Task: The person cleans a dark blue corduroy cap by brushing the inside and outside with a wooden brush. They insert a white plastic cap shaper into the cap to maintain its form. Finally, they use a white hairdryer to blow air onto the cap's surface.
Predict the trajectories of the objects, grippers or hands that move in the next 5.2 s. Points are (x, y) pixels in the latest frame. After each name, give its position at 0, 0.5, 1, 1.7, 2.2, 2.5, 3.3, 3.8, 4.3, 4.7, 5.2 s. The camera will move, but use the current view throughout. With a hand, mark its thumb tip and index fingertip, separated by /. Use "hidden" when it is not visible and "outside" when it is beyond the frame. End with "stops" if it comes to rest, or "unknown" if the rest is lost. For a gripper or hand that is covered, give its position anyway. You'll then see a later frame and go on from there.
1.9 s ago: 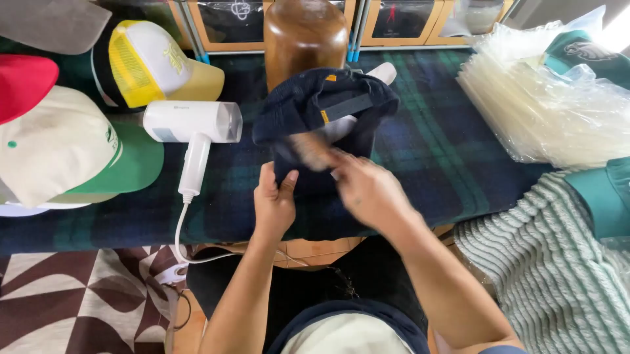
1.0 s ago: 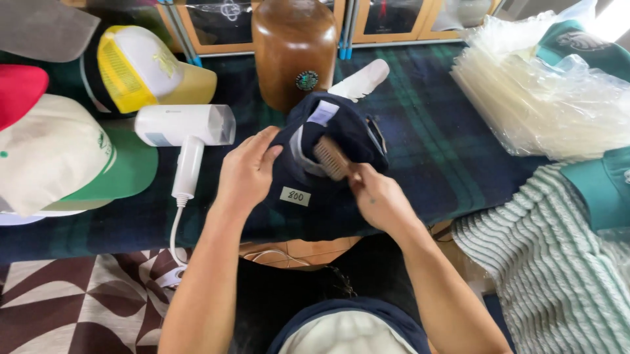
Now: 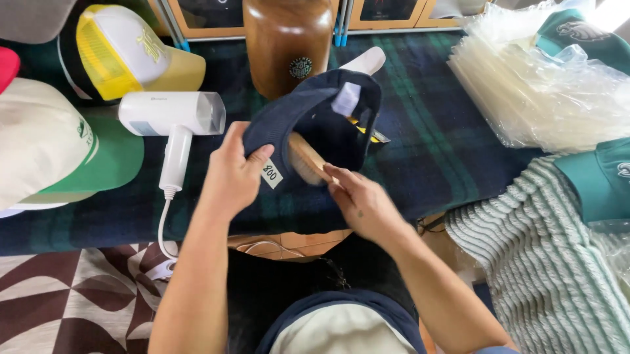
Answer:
dark blue corduroy cap: (315, 128) (307, 132) (331, 136) (298, 126) (295, 127) (296, 128) (291, 129) (297, 130) (303, 135) (303, 133) (299, 124)
wooden brush: (311, 161) (352, 146) (367, 135) (350, 137) (312, 132) (331, 123) (310, 145) (308, 152) (353, 132) (347, 129) (312, 148)
left hand: (270, 147)/(262, 135) (261, 131)/(254, 117) (286, 161)/(287, 154) (257, 151)/(254, 147) (262, 154)/(265, 154) (262, 152)/(267, 154) (250, 159)/(248, 153) (254, 160)/(254, 154) (261, 159)/(260, 154) (260, 159)/(256, 152) (270, 160)/(255, 153)
right hand: (332, 186)/(323, 163) (369, 175)/(366, 157) (379, 161)/(377, 139) (366, 158)/(363, 141) (328, 161)/(324, 151) (345, 153)/(340, 140) (325, 178)/(321, 157) (332, 183)/(327, 165) (365, 154)/(362, 135) (361, 155)/(359, 140) (338, 177)/(330, 171)

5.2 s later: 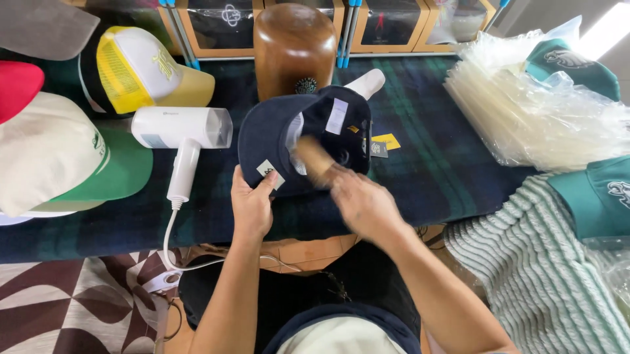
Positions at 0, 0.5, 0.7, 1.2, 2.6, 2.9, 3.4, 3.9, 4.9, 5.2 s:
dark blue corduroy cap: (305, 138) (295, 128) (303, 139) (348, 127) (342, 130) (334, 135) (339, 133) (345, 134) (344, 125) (338, 129)
wooden brush: (316, 160) (356, 169) (354, 155) (350, 142) (333, 156) (356, 152) (313, 213) (343, 147) (331, 161) (328, 147)
left hand: (276, 171)/(262, 165) (246, 130)/(228, 107) (275, 86)/(259, 66) (333, 96)/(342, 77) (323, 100)/(329, 84) (315, 103)/(319, 85) (317, 105)/(324, 87) (327, 108)/(333, 89) (315, 108)/(321, 90) (318, 105)/(322, 87)
right hand: (341, 189)/(333, 182) (385, 201)/(378, 179) (380, 190)/(374, 169) (375, 177)/(365, 155) (353, 181)/(346, 171) (375, 182)/(368, 161) (348, 224)/(337, 213) (365, 177)/(358, 157) (347, 186)/(342, 175) (348, 173)/(343, 163)

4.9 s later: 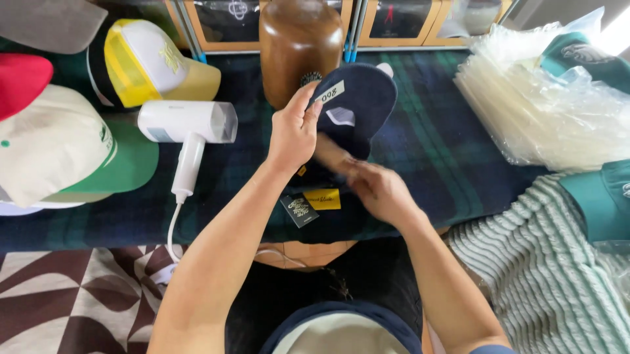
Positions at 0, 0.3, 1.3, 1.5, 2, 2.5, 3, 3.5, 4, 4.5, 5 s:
dark blue corduroy cap: (346, 120) (341, 124) (342, 122) (340, 126) (341, 127) (353, 128) (352, 125) (352, 121) (301, 75) (297, 140) (329, 140)
wooden brush: (333, 155) (331, 142) (358, 136) (320, 184) (360, 155) (311, 190) (343, 151) (332, 165) (364, 137) (344, 165) (326, 114)
left hand: (318, 101)/(324, 83) (321, 99)/(326, 81) (320, 101)/(321, 94) (312, 101)/(310, 93) (318, 115)/(311, 107) (334, 111)/(328, 102) (331, 111)/(330, 103) (328, 114)/(326, 103) (274, 108)/(251, 105) (265, 157)/(235, 139) (277, 157)/(268, 160)
right hand: (349, 181)/(344, 170) (351, 168)/(345, 158) (377, 163)/(374, 148) (353, 197)/(342, 186) (376, 185)/(373, 165) (331, 206)/(324, 194) (366, 173)/(359, 160) (343, 183)/(335, 173) (391, 177)/(392, 155) (366, 187)/(362, 169) (352, 150)/(347, 135)

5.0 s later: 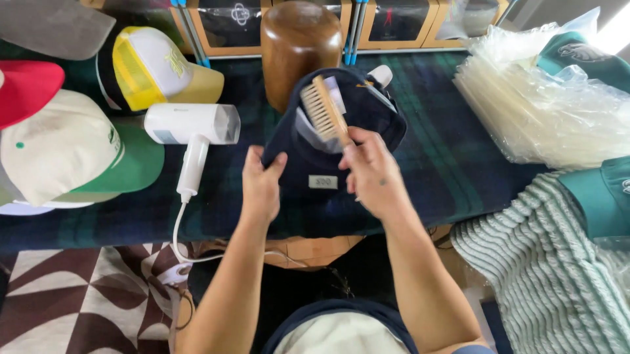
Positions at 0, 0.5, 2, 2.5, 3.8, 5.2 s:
dark blue corduroy cap: (330, 138) (328, 153) (325, 152) (330, 144) (313, 150) (321, 136)
wooden brush: (326, 112) (310, 152) (350, 149) (319, 154) (345, 149) (356, 146)
left hand: (279, 155)/(270, 158) (288, 173)/(280, 170) (283, 153)/(280, 141) (294, 136)/(296, 124) (280, 178)/(269, 168) (293, 120)/(295, 96)
right hand: (351, 147)/(347, 132) (331, 178)/(328, 167) (368, 173)/(369, 166) (329, 175)/(327, 164) (365, 170)/(363, 161) (371, 162)/(368, 151)

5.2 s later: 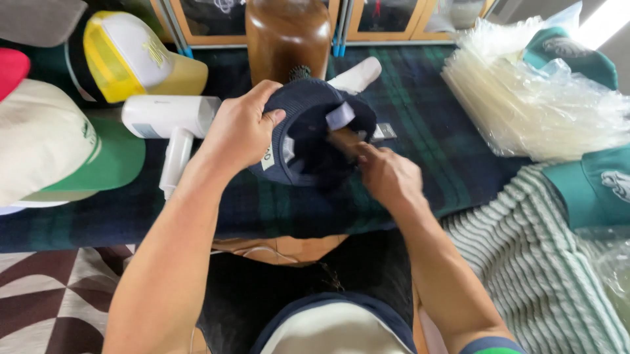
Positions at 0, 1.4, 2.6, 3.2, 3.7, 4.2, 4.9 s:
dark blue corduroy cap: (311, 133) (319, 131) (308, 138) (310, 121) (318, 103) (335, 121) (318, 122)
wooden brush: (346, 143) (325, 129) (330, 160) (308, 157) (352, 149) (336, 142) (322, 139)
left hand: (282, 117)/(283, 91) (274, 147)/(274, 133) (266, 119)/(277, 88) (282, 154)/(280, 141) (272, 114)/(274, 123) (319, 92)/(313, 88) (291, 97)/(290, 106)
right hand: (361, 159)/(358, 148) (339, 154)/(337, 143) (354, 174)/(353, 166) (328, 181)/(323, 166) (373, 174)/(369, 158) (367, 173)/(358, 158) (349, 164)/(345, 154)

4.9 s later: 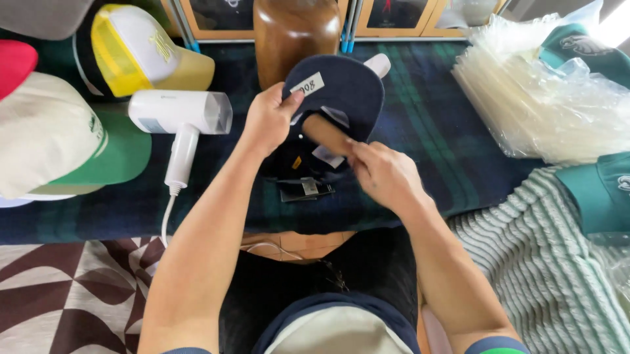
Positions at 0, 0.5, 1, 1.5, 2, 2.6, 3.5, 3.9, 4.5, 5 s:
dark blue corduroy cap: (325, 118) (324, 119) (309, 131) (318, 145) (318, 145) (318, 128) (316, 131) (301, 103) (320, 124) (301, 111)
wooden brush: (329, 136) (286, 194) (392, 106) (306, 98) (380, 102) (361, 44) (304, 97) (316, 175) (338, 137) (419, 133)
left hand: (299, 93)/(297, 102) (296, 90)/(298, 97) (279, 151)/(261, 139) (292, 163)/(276, 145) (291, 169)/(256, 131) (284, 145)/(276, 135) (298, 161)/(283, 134) (261, 143)/(261, 136) (282, 157)/(279, 153) (277, 172)/(290, 148)
right hand: (356, 162)/(351, 151) (319, 202)/(305, 196) (403, 149)/(415, 127) (324, 136)/(329, 118) (386, 137)/(396, 122) (370, 85)/(383, 65) (333, 124)/(330, 114) (349, 190)/(343, 174) (356, 169)/(356, 160) (434, 167)/(433, 157)

